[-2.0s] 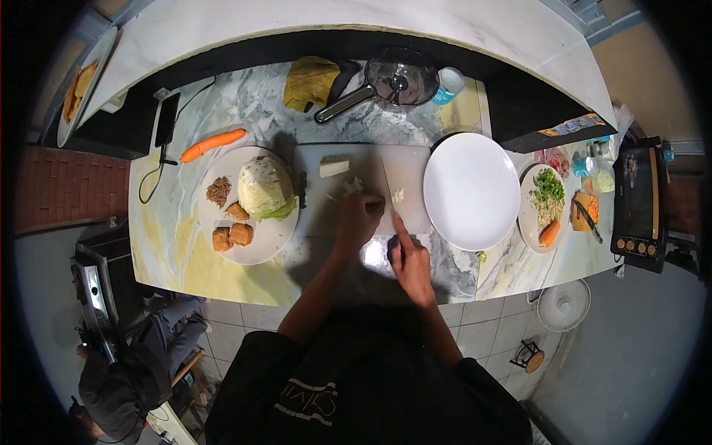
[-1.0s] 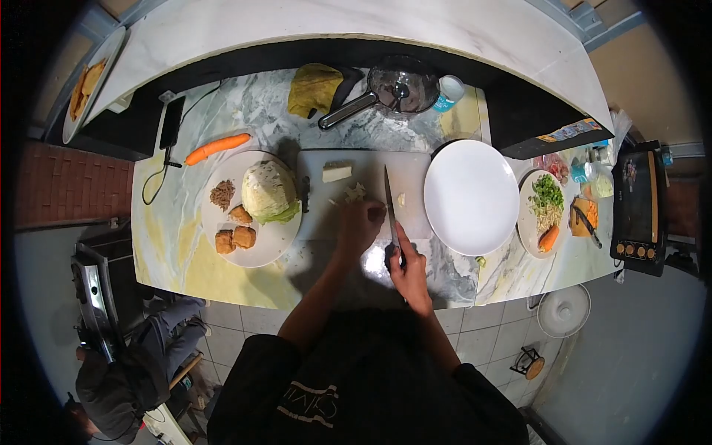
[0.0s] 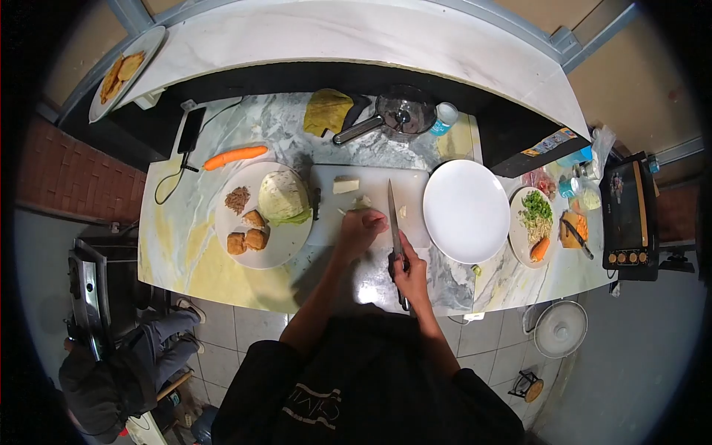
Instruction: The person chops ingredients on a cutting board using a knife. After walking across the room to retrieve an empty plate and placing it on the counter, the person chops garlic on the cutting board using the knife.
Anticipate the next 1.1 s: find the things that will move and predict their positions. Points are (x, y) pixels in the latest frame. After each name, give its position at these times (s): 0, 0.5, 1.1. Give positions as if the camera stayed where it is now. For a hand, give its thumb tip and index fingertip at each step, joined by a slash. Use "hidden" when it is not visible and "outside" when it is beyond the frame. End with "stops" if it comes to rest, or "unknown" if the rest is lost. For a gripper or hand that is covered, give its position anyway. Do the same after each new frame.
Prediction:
left hand: (384, 223)/(383, 220) (377, 227)/(375, 221) (416, 240)/(417, 233)
right hand: (399, 261)/(402, 232) (398, 255)/(401, 227) (398, 251)/(399, 247)

